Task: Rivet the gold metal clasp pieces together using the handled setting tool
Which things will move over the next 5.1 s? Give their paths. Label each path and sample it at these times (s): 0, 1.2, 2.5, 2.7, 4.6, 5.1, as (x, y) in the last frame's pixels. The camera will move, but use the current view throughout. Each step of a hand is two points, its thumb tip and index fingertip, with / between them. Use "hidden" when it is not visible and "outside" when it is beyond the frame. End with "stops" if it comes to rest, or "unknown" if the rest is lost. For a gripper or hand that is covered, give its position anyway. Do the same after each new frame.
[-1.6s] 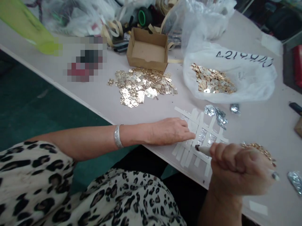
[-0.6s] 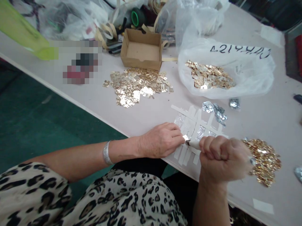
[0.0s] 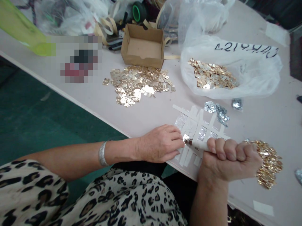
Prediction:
white-handled setting tool: (218, 151) (217, 149) (214, 150) (241, 165) (240, 162) (240, 162)
left hand: (179, 152)/(181, 147) (177, 151)/(184, 146) (177, 147)/(178, 142) (182, 147)/(186, 137) (167, 79)/(165, 79) (136, 99)/(138, 99)
right hand: (243, 148)/(240, 162) (241, 148)/(237, 159) (222, 138)/(225, 162) (231, 150)/(232, 169) unknown

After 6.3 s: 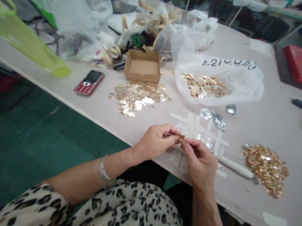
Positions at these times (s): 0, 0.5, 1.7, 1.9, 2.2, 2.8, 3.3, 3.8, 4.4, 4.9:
gold metal clasp plate: (180, 137) (183, 140) (188, 142) (188, 142) (189, 145) (187, 146) (188, 144) (187, 146) (183, 140) (182, 140)
left hand: (180, 138)/(182, 138) (182, 143)/(184, 141) (192, 148)/(188, 142) (193, 148)/(188, 142) (193, 148)/(190, 144) (192, 146)/(187, 144) (189, 146)/(189, 143) (184, 149)/(192, 147) (178, 146)/(184, 142) (178, 148)/(184, 145)
right hand: (183, 143)/(183, 141) (185, 144)/(185, 142) (189, 147)/(192, 139) (190, 150)/(193, 140) (192, 151)/(195, 141) (189, 151)/(189, 150) (190, 149)/(191, 148) (189, 148)/(193, 144) (185, 148)/(181, 143) (229, 135)/(229, 129)

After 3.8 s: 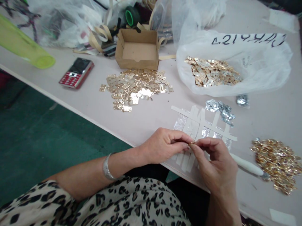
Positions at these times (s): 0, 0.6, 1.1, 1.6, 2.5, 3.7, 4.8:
white-handled setting tool: (245, 164) (245, 164) (245, 164) (245, 164) (245, 164) (245, 164) (220, 140)
gold metal clasp plate: (191, 144) (186, 137) stops
small silver washer: hidden hidden (233, 124) (230, 123) (205, 131) hidden hidden
left hand: (188, 147)/(197, 146) (181, 144)/(187, 139) (181, 145)/(187, 142) (181, 145)/(187, 141) (181, 146)/(184, 142) (179, 145)/(184, 141) (179, 145)/(184, 141)
right hand: (194, 146)/(197, 141) (188, 146)/(184, 140) (239, 129)/(238, 122) (235, 127)/(232, 123) (207, 135)/(213, 129) (228, 156)/(229, 145) (248, 129)/(241, 143)

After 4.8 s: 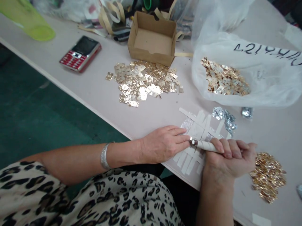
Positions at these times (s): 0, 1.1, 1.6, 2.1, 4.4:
white-handled setting tool: (223, 149) (221, 152) (219, 154) (257, 185) (259, 183)
left hand: (183, 148)/(187, 145) (184, 150)/(185, 148) (184, 148)/(183, 147) (191, 141)/(194, 143) (187, 144)/(189, 137)
right hand: (252, 142)/(242, 154) (241, 146)/(226, 163) (236, 142)/(230, 161) (282, 173)/(267, 191) (237, 162)/(236, 169)

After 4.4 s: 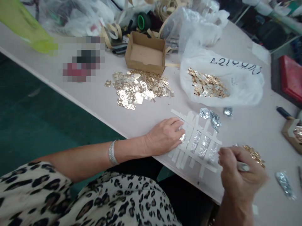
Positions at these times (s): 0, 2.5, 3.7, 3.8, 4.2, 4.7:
white-handled setting tool: (234, 163) hidden (228, 171) stops
gold metal clasp plate: hidden (133, 106) (179, 137) (180, 137) (180, 124) (169, 131)
small gold clasp fitting: hidden hidden (181, 136) (183, 137) (169, 164) hidden
left hand: (179, 140)/(181, 134) (129, 105)/(131, 107) (180, 139)/(181, 136) (183, 139)/(181, 136) (183, 126)/(179, 124) (169, 134)/(167, 130)
right hand: (219, 150)/(220, 158) (187, 150)/(187, 147) (181, 141)/(181, 138) (183, 140)/(183, 139) (197, 140)/(197, 137) (169, 186)/(164, 182)

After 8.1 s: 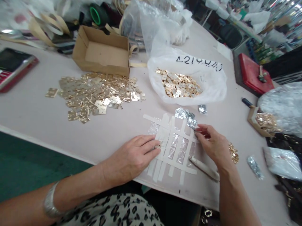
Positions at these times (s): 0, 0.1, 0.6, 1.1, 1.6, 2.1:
small silver washer: (195, 127) (194, 127) (191, 125) (188, 133) (159, 142) hidden
right hand: (198, 133)/(198, 126) (197, 132)/(195, 125) (200, 133)/(192, 127) (189, 138)/(189, 132) (159, 145)/(161, 139) (176, 147)/(173, 141)

